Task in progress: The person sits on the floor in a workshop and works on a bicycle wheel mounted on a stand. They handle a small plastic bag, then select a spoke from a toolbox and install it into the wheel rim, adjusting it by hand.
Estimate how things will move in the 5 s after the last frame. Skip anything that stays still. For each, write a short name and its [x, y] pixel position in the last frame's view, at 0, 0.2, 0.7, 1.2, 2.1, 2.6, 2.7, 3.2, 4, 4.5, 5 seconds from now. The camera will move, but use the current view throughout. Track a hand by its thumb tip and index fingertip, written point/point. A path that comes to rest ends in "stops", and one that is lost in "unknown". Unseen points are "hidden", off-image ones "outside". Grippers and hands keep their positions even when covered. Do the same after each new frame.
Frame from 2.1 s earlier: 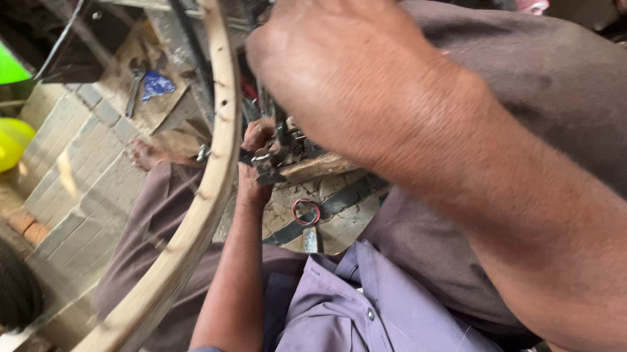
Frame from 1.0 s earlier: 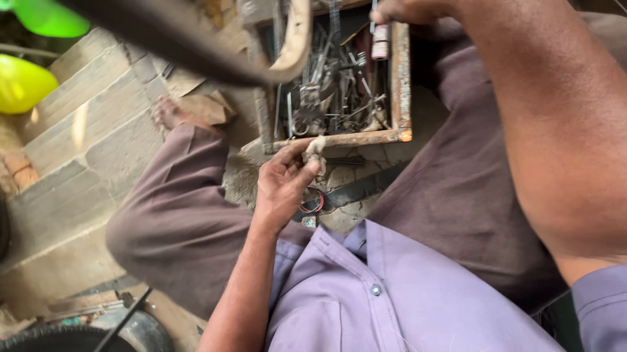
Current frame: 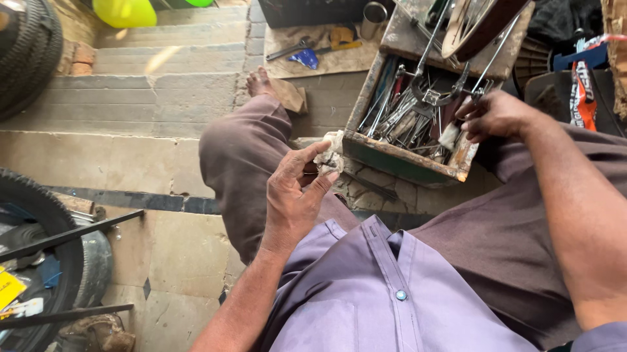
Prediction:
small translucent plastic bag: [331, 154] [321, 144] [315, 117] [316, 102] [325, 85] [325, 91] [323, 92] [322, 90] [315, 77] [321, 80] [315, 86]
left hand: [339, 174]/[327, 142] [327, 167]/[315, 134] [315, 129]/[310, 113] [309, 105]/[311, 90] [318, 86]/[318, 78] [320, 89]/[322, 86] [318, 86]/[322, 84] [316, 83]/[317, 76] [316, 88]/[310, 76] [319, 95]/[318, 74] [318, 97]/[318, 74]
right hand: [462, 125]/[455, 116] [438, 170]/[432, 153] [329, 131]/[320, 120] [334, 96]/[323, 103] [333, 86]/[327, 76] [332, 90]/[326, 81] [332, 92]/[327, 82] [333, 91]/[330, 77] [327, 89]/[326, 63] [329, 83]/[326, 71] [324, 91]/[320, 80]

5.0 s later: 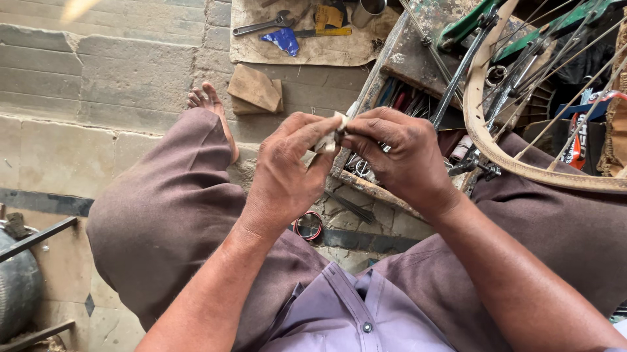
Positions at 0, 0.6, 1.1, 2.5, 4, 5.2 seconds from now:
small translucent plastic bag: [334, 131] [336, 122] [341, 124] [376, 141] [332, 143] [323, 145]
left hand: [337, 147]/[340, 117] [338, 135]/[332, 115] [334, 139]/[337, 121] [336, 165]/[362, 155] [333, 151]/[337, 128] [308, 130]/[321, 121]
right hand: [345, 139]/[340, 123] [355, 128]/[358, 116] [350, 135]/[348, 122] [392, 111]/[387, 103] [364, 131]/[360, 145] [334, 163]/[326, 135]

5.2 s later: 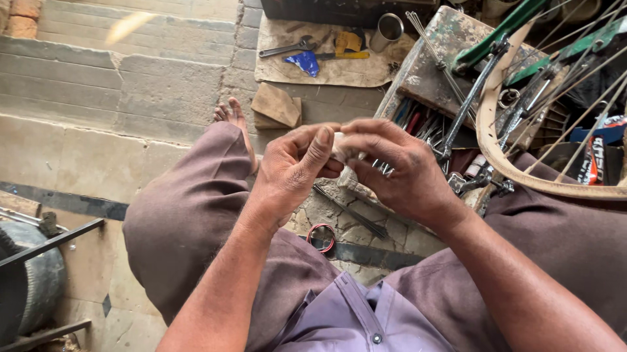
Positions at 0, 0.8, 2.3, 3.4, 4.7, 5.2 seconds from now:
small translucent plastic bag: [340, 150] [357, 125] [324, 132] [332, 131] [362, 149] [339, 161]
left hand: [327, 135]/[338, 129] [344, 147]/[341, 118] [307, 126]/[315, 120] [323, 139]/[326, 103] [337, 140]/[320, 123] [316, 156]/[321, 138]
right hand: [350, 167]/[344, 140] [369, 143]/[364, 135] [359, 141]/[350, 122] [381, 127]/[375, 121] [378, 141]/[371, 118] [353, 151]/[355, 112]

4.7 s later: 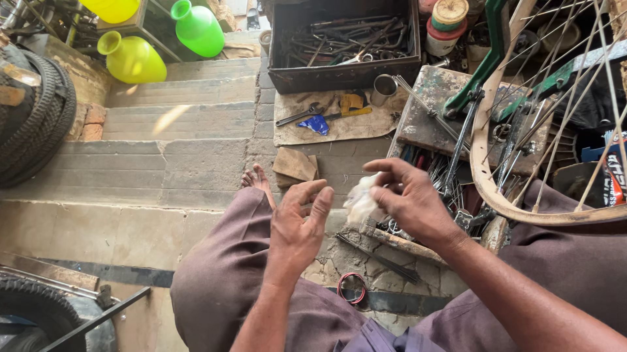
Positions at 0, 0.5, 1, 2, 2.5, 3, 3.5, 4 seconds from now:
small translucent plastic bag: [362, 200] [341, 215] [366, 231] [369, 201] [357, 206] [352, 212] [360, 213] [343, 202]
left hand: [336, 197]/[322, 182] [321, 211]/[324, 195] [357, 214]/[355, 191] [337, 201]/[332, 172] [334, 196]/[336, 184] [331, 203]/[331, 178] [339, 206]/[336, 180] [313, 196]/[314, 177]
right hand: [375, 192]/[367, 172] [351, 205]/[349, 170] [361, 215]/[347, 206] [361, 197]/[351, 195] [355, 206]/[349, 193] [355, 211]/[352, 197] [354, 212]/[349, 197] [381, 183]/[368, 178]

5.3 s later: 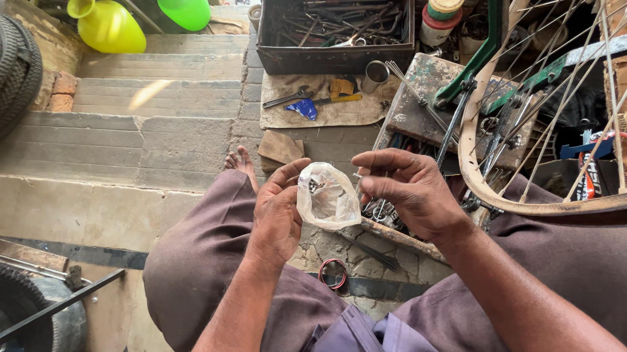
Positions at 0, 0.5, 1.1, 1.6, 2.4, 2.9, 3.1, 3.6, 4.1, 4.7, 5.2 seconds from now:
small translucent plastic bag: [327, 197] [335, 205] [337, 204] [333, 205] [329, 202] [329, 204] [330, 200] [342, 206] [343, 203] [344, 198] [336, 194]
left hand: [306, 187]/[307, 162] [311, 185]/[310, 163] [319, 189]/[321, 164] [311, 185]/[314, 164] [306, 185]/[310, 159] [310, 182]/[315, 161] [311, 182]/[317, 163] [327, 184]/[330, 167] [327, 188]/[333, 171] [328, 184]/[340, 169] [327, 178]/[336, 169]
right hand: [370, 185]/[359, 162] [363, 182]/[353, 176] [341, 207]/[345, 198] [340, 207]/[337, 192] [339, 216]/[339, 206] [340, 227]/[340, 218] [338, 225]/[337, 212] [347, 211]/[347, 199] [348, 207]/[349, 193] [338, 198]/[334, 186] [340, 201]/[337, 187]

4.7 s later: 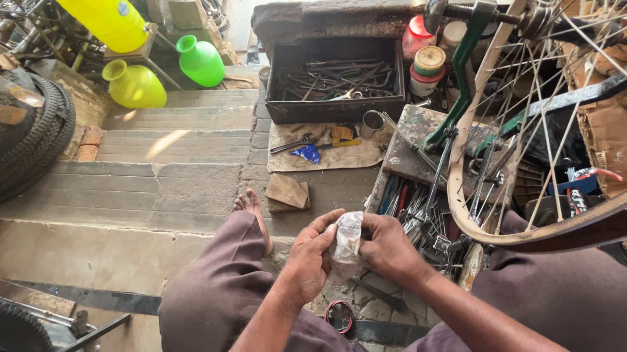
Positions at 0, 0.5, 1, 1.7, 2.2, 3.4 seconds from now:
small translucent plastic bag: [348, 240] [340, 236] [291, 229] [263, 232] [281, 224] [217, 161]
left hand: [333, 226]/[344, 213] [331, 221]/[340, 212] [284, 211]/[291, 203] [261, 217]/[268, 210] [279, 205]/[291, 195] [212, 149]/[224, 153]
right hand: [342, 240]/[339, 228] [344, 242]/[341, 229] [366, 226]/[360, 219] [403, 266]/[392, 254] [411, 287]/[406, 282] [414, 260]/[411, 249]

